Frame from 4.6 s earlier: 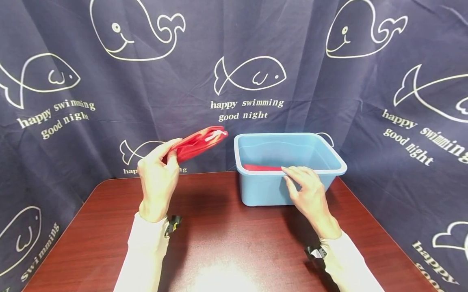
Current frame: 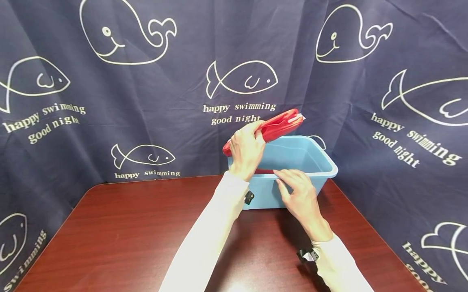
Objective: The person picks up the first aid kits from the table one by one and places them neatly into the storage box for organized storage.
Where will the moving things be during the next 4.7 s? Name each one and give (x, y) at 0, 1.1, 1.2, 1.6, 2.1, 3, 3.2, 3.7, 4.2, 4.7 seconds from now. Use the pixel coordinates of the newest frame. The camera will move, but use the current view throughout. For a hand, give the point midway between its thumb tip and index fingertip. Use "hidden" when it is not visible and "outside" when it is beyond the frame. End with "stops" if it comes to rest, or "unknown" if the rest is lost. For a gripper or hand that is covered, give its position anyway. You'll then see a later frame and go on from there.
red first aid pouch: (268, 131) (268, 131) (268, 131) (269, 136) (270, 138) (270, 141) (270, 141) (270, 142) (269, 146) (267, 169)
left hand: (266, 125) (267, 125) (267, 125) (271, 127) (272, 129) (275, 131) (276, 131) (277, 130) (277, 133) (272, 139)

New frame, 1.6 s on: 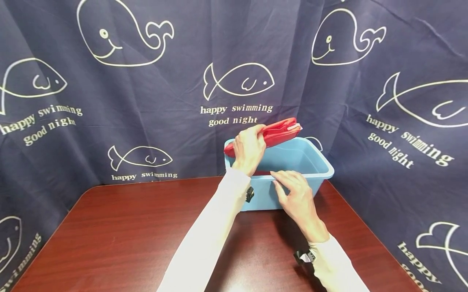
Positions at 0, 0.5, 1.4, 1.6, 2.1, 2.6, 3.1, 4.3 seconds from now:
red first aid pouch: (265, 137) (266, 139) (267, 142) (267, 142) (267, 143) (266, 147) (264, 170) (264, 170)
left hand: (268, 129) (269, 131) (272, 132) (273, 132) (274, 131) (274, 135) (269, 140) (237, 148)

